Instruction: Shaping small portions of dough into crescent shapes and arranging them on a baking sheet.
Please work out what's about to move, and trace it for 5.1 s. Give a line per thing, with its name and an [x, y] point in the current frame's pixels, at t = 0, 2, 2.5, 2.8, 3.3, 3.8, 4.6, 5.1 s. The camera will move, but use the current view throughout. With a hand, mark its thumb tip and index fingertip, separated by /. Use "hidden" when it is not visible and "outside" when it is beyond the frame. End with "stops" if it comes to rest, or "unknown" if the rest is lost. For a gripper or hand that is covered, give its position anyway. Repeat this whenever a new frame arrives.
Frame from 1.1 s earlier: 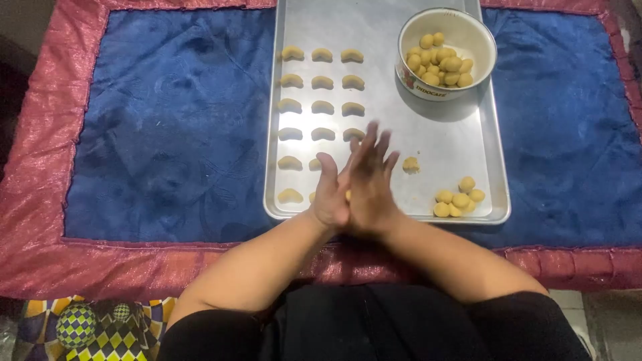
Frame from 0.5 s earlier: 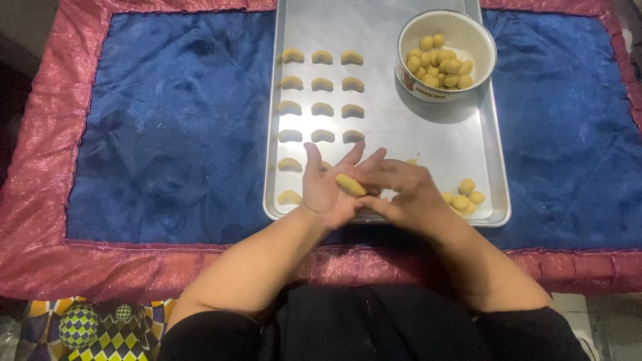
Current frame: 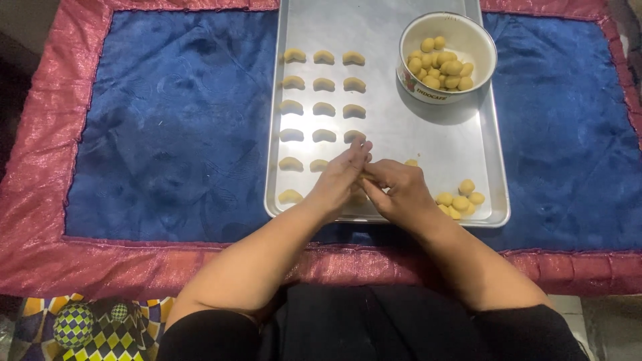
left hand: [363, 151]/[367, 140] [313, 143]/[370, 139] [318, 141]/[384, 143] [307, 143]/[377, 138] [329, 158]/[389, 151] [312, 166]/[368, 144] [309, 158]/[380, 142] [309, 149]/[365, 141]
right hand: [360, 181]/[359, 172] [327, 226]/[349, 151] [336, 180]/[374, 121] [332, 186]/[369, 135] [325, 200]/[362, 139] [332, 231]/[371, 146] [349, 169]/[388, 112] [351, 200]/[356, 178]

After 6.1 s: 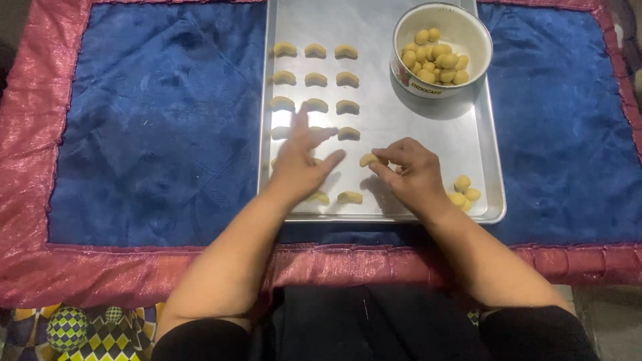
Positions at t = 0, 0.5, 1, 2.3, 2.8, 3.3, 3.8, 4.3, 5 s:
yellow dough piece: [369, 158] [348, 163] [350, 163] [348, 164] [349, 164] [349, 164] [349, 164] hidden hidden
left hand: [345, 154]/[337, 130] [336, 168]/[332, 158] [337, 170]/[336, 165] [314, 170]/[313, 160] [282, 149]/[281, 139] [287, 142]/[288, 134] [318, 144]/[323, 133] [365, 185]/[370, 166] [392, 172]/[392, 153]
right hand: [373, 166]/[373, 153] [354, 169]/[351, 156] [361, 170]/[362, 163] [363, 171]/[360, 162] [397, 152]/[392, 142] [412, 153]/[410, 140] [432, 179]/[430, 163] [377, 204]/[373, 195] [407, 200]/[419, 203]

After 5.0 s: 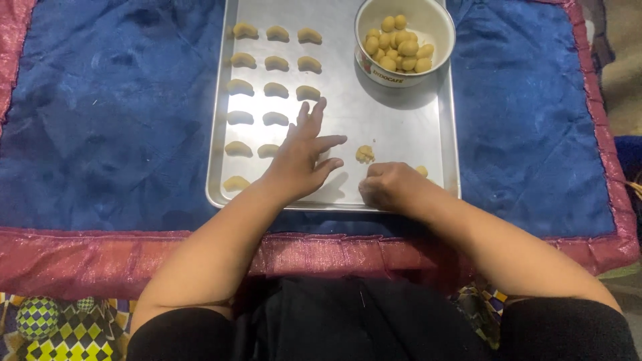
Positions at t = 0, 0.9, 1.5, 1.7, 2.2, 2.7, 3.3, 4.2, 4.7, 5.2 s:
yellow dough piece: [396, 186] [396, 186] [396, 186] [396, 186] [396, 186] [393, 177] [324, 169] hidden hidden hidden
crumbly dough scrap: [365, 153] [370, 165] [373, 172] [357, 192] [421, 148] stops
left hand: [341, 160]/[343, 141] [337, 161]/[336, 143] [338, 160]/[337, 140] [337, 160]/[335, 140] [338, 158]/[339, 139] [310, 118]/[327, 116] [306, 115]/[361, 124] [275, 109]/[345, 101] [281, 118]/[339, 128] [286, 123]/[349, 126]
right hand: [366, 190]/[377, 193] [362, 167]/[361, 162] [378, 178]/[375, 173] [363, 198]/[364, 197] [420, 161]/[415, 152] [395, 186]/[390, 167] [301, 189]/[321, 116] [284, 222]/[314, 134] [307, 154]/[356, 98] [293, 232]/[318, 141]

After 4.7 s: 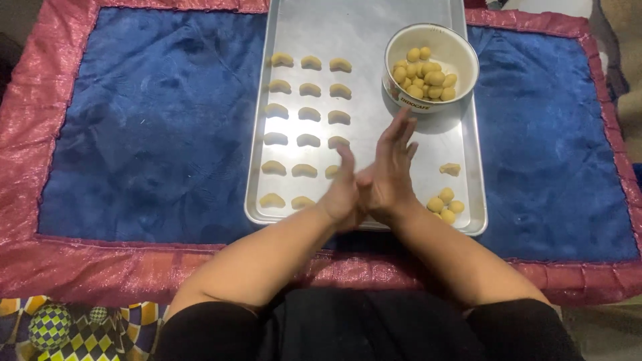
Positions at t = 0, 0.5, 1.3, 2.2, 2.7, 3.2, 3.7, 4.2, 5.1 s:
left hand: [322, 142]/[374, 152] [327, 146]/[385, 151] [326, 157]/[383, 146] [345, 163]/[394, 146] [325, 220]/[379, 149] [328, 152]/[386, 150] [361, 135]/[397, 129] [344, 149]/[386, 136] [325, 164]/[374, 142]
right hand: [343, 176]/[392, 125] [331, 250]/[358, 164] [340, 218]/[379, 148] [349, 194]/[387, 143] [340, 218]/[378, 153] [356, 193]/[399, 130] [330, 245]/[367, 159] [345, 194]/[376, 135] [343, 179]/[391, 133]

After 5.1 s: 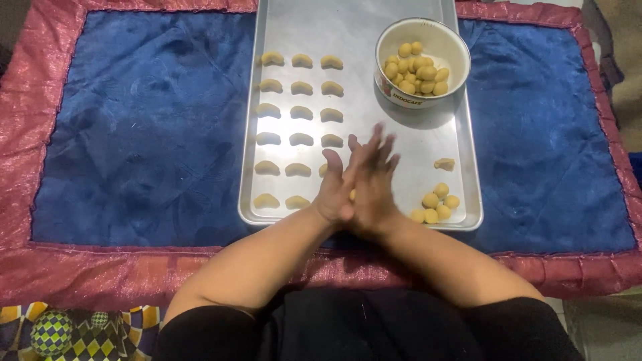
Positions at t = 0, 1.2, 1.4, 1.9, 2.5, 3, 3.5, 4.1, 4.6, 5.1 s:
yellow dough piece: [352, 195] [356, 187] [357, 186] [360, 187] [369, 184] [364, 79] [356, 60] stops
yellow dough ball: [451, 202] [451, 202] [451, 202] [451, 202] [451, 202] [451, 202] [451, 202] [451, 202] [451, 202] [413, 195]
left hand: [316, 161]/[366, 138] [320, 133]/[388, 128] [311, 141]/[379, 140] [354, 140]/[368, 134] [360, 151]/[358, 135] [370, 149]/[344, 127] [369, 154]/[359, 134] [373, 157]/[367, 140] [374, 158]/[367, 141] [381, 159]/[370, 146]
right hand: [335, 176]/[382, 128] [337, 187]/[378, 123] [370, 189]/[380, 122] [359, 193]/[357, 177] [360, 183]/[359, 182] [367, 81]/[370, 75] [360, 62]/[359, 61] [362, 62]/[364, 62] [368, 55]/[372, 40] [427, 189]/[438, 186]

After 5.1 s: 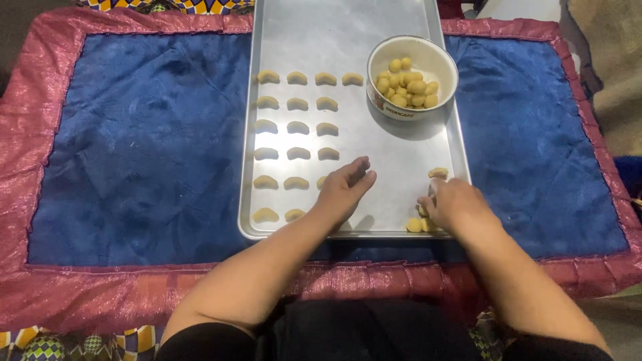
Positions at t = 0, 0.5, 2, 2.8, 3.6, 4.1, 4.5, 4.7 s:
yellow dough ball: [409, 206] [367, 200] hidden hidden hidden hidden hidden hidden
left hand: [377, 172]/[365, 159] [355, 163]/[386, 178] [334, 153]/[388, 158] [334, 168]/[385, 168] [330, 157]/[374, 166] [321, 167]/[371, 161] [316, 168]/[369, 159] [319, 155]/[376, 157]
right hand: [422, 199]/[433, 196] [368, 209]/[373, 174] [330, 194]/[374, 140] [334, 215]/[372, 147] [315, 265]/[342, 176] [349, 181]/[385, 138] [351, 196]/[392, 131] [330, 239]/[352, 165]

